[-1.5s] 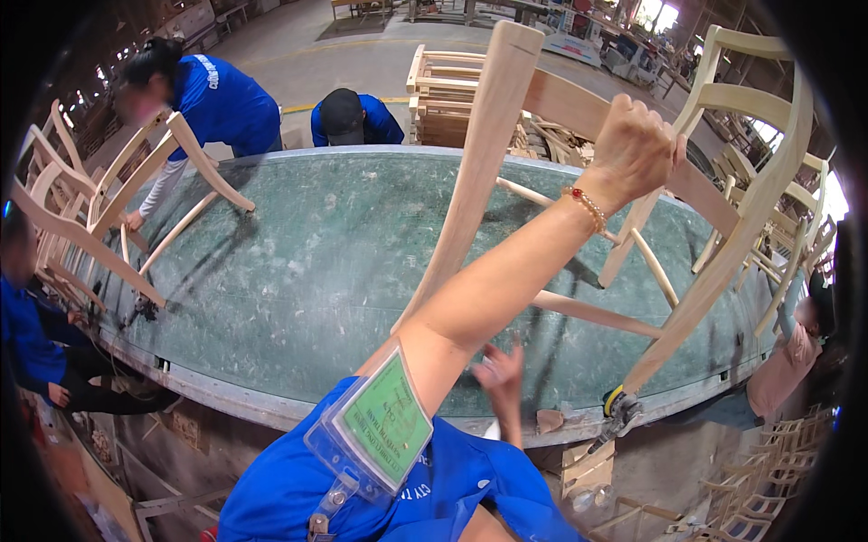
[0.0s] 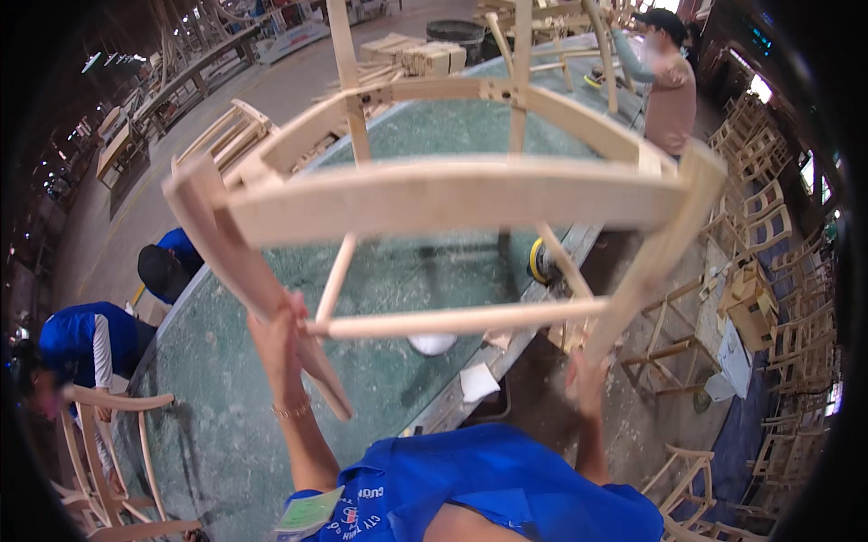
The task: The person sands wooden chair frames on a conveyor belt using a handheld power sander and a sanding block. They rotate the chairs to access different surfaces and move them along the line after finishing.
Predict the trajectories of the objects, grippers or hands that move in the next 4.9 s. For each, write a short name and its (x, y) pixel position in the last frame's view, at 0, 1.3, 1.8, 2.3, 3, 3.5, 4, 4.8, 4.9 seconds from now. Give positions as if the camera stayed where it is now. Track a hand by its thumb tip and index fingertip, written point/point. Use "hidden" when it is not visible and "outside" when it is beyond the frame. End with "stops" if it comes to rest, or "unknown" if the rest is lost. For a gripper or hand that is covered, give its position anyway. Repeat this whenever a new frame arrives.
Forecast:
unfinished wooden chair frame: (448, 176) (475, 140) (513, 111) (520, 103) (458, 197) stops
half-round folded sanding disc: (431, 341) (431, 341) (431, 341) (431, 341) (431, 341) (424, 353) (435, 362) (409, 440) (428, 436)
left hand: (292, 294)/(287, 298) (323, 251)/(312, 259) (342, 325)/(333, 331) (411, 325)/(407, 327) (435, 303)/(427, 283) (418, 355)/(412, 355) (431, 378)/(434, 374) (456, 421)/(447, 404) (478, 412)/(471, 394)
right hand: (577, 350)/(581, 333) (604, 207)/(610, 204) (601, 275)/(613, 258) (585, 250)/(609, 235) (544, 336)/(551, 320) (503, 337)/(505, 300) (445, 354)/(441, 334) (507, 334)/(513, 313) (520, 323)/(518, 314)

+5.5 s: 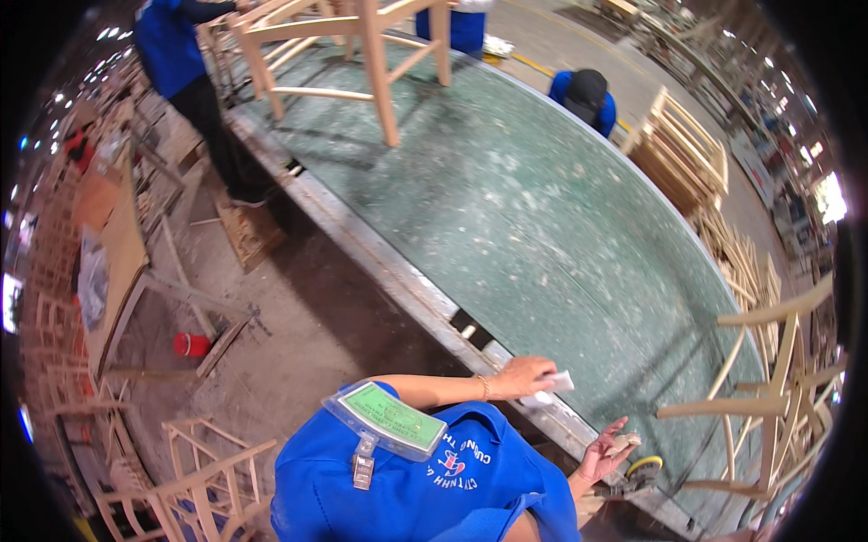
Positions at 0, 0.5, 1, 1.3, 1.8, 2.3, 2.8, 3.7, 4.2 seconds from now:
square white sandpaper piece: (557, 382) (364, 310) (350, 318) (368, 294) (393, 328) (403, 348) (472, 353) (519, 346) (517, 318)
small plastic bag of beige filler: (623, 443) (501, 370) (450, 328) (527, 365) (566, 425) (563, 417) stops
left hand: (550, 383)/(549, 374) (350, 308)/(353, 308) (337, 315)/(339, 315) (358, 291)/(360, 290) (380, 324)/(383, 324) (393, 344)/(395, 344) (465, 348)/(465, 347) (516, 340)/(514, 339) (511, 312)/(509, 312)
right hand: (633, 446)/(634, 428) (528, 359)/(498, 356) (463, 314)/(456, 320) (542, 364)/(535, 368) (589, 420)/(604, 431) (568, 448)/(592, 441) (554, 452)/(574, 442) (578, 401)/(582, 391) (545, 352)/(544, 340)

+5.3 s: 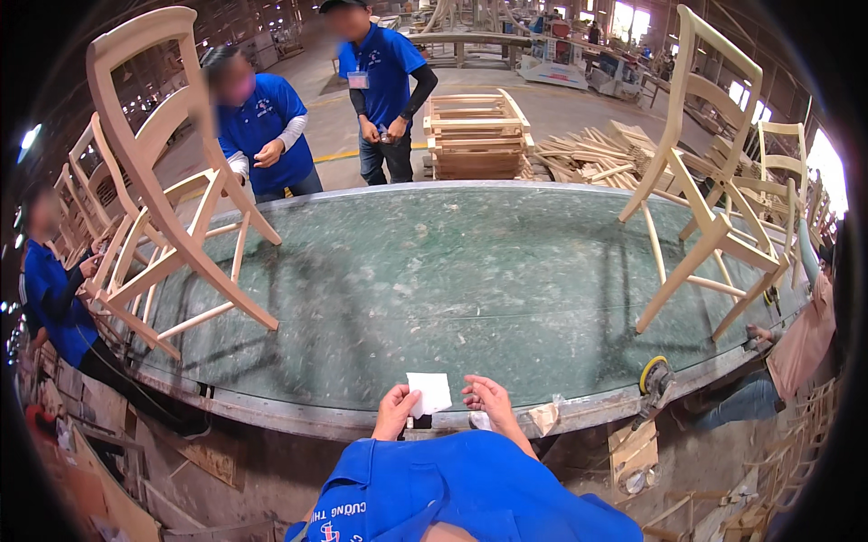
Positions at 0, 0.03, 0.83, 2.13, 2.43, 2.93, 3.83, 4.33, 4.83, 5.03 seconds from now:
unfinished wooden chair frame: (183, 230) (183, 230) (183, 230) (183, 230) (183, 230) (183, 230) (183, 230) (415, 211) (413, 166) (413, 151)
square white sandpaper piece: (429, 393) (428, 393) (413, 396) (409, 393) (415, 391) (435, 398) (578, 401) stops
left hand: (416, 392)/(418, 390) (416, 392)/(418, 391) (403, 394)/(405, 393) (398, 391)/(401, 389) (402, 389)/(404, 389) (416, 393)/(418, 393) (317, 333)/(305, 325) (350, 269)/(347, 232) (364, 189)/(350, 142) (317, 167)/(272, 141)
right hand: (476, 384)/(467, 377) (475, 384)/(467, 377) (465, 385)/(457, 380) (471, 379)/(463, 373) (473, 372)/(465, 369) (459, 393)/(452, 386) (583, 362)/(600, 352) (501, 263)/(535, 237) (501, 192)/(542, 171) (507, 169)/(546, 149)

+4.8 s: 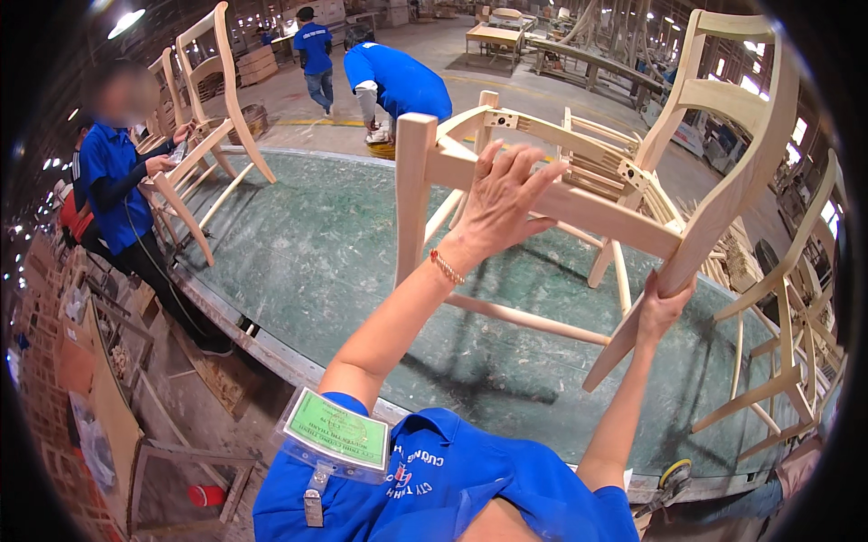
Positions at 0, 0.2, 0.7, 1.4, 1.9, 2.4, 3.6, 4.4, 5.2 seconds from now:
unfinished wooden chair frame: (570, 196) (582, 186) (573, 179) (574, 161) (571, 164) (556, 164) (560, 172) (600, 170) (600, 163)
half-round folded sanding disc: (527, 464) (527, 464) (527, 464) (527, 464) (527, 464) (527, 464) (534, 434) (613, 261) (554, 244)
left hand: (548, 217)/(562, 165) (512, 172)/(479, 120) (465, 138)/(455, 147) (462, 101)/(469, 122) (461, 88)/(465, 112) (440, 90)/(438, 105) (479, 91)/(468, 106) (517, 117)/(501, 124) (514, 128)/(495, 126)
right hand: (655, 271)/(694, 267) (667, 251)/(705, 248) (684, 228)/(700, 230) (682, 257)/(691, 255) (666, 282)/(675, 282) (653, 280)/(662, 281) (540, 440)/(548, 425) (600, 276)/(613, 255) (557, 265)/(557, 242)

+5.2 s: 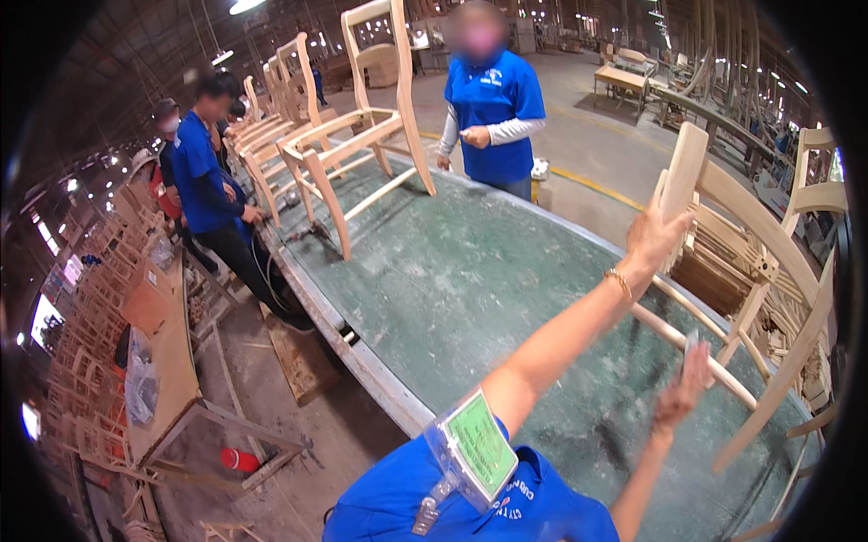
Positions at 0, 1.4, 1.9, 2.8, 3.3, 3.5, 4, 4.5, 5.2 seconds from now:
unfinished wooden chair frame: (746, 264) (774, 282) (770, 275) (774, 316) (766, 330) (777, 332) (780, 345) (781, 342) (761, 397)
half-round folded sanding disc: (692, 346) (763, 404) (738, 365) (729, 398) (751, 405) (786, 435) (779, 463) (684, 441) (660, 538)
left hand: (690, 219)/(669, 208) (732, 222)/(712, 221) (720, 219)/(698, 213) (734, 241)/(714, 238) (739, 246)/(717, 244) (747, 254)/(727, 249) (756, 277)/(735, 273) (741, 282)/(728, 295) (609, 354)/(607, 358)
right hand: (689, 368)/(697, 346) (753, 406)/(768, 399) (731, 378)/(745, 363) (689, 382)/(706, 369) (719, 389)/(735, 377) (757, 420)/(775, 412) (759, 451)/(774, 443) (650, 428)/(656, 417) outside

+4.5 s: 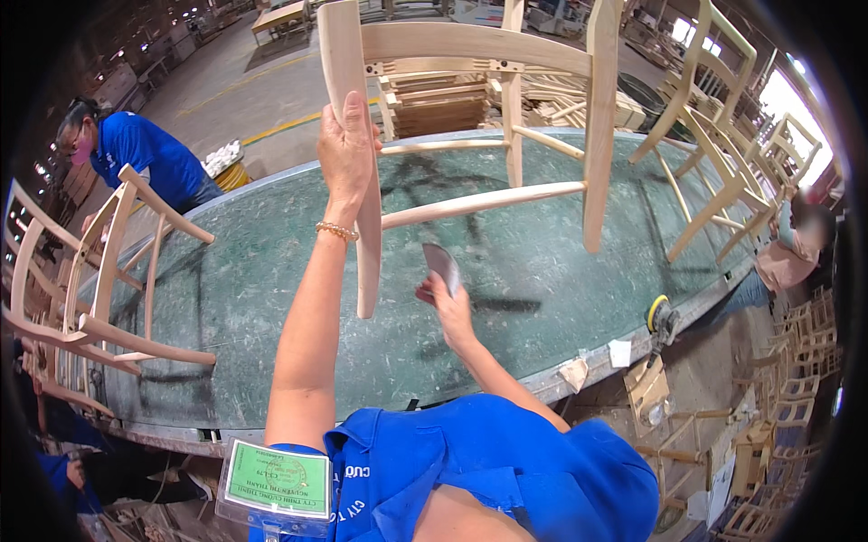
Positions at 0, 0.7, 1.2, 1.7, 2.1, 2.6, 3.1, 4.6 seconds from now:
unfinished wooden chair frame: (468, 95) (519, 153) (565, 171) (499, 217) (511, 169) (499, 138) (512, 125) (590, 174)
half-round folded sanding disc: (442, 267) (557, 339) (612, 350) (613, 328) (613, 311) (613, 290) (434, 336) (719, 301)
left hand: (355, 93)/(365, 115) (333, 260)/(339, 262) (412, 214)/(406, 213) (306, 328)/(292, 324) (373, 264)/(351, 253) (330, 184)/(313, 185) (401, 189)/(377, 181) (493, 126)/(467, 118)
right hand: (426, 276)/(427, 261) (545, 351)/(555, 344) (615, 355)/(621, 354) (587, 356)/(591, 355) (616, 256)/(621, 247) (631, 292)/(616, 287) (423, 371)/(421, 316) (722, 313)/(717, 291)

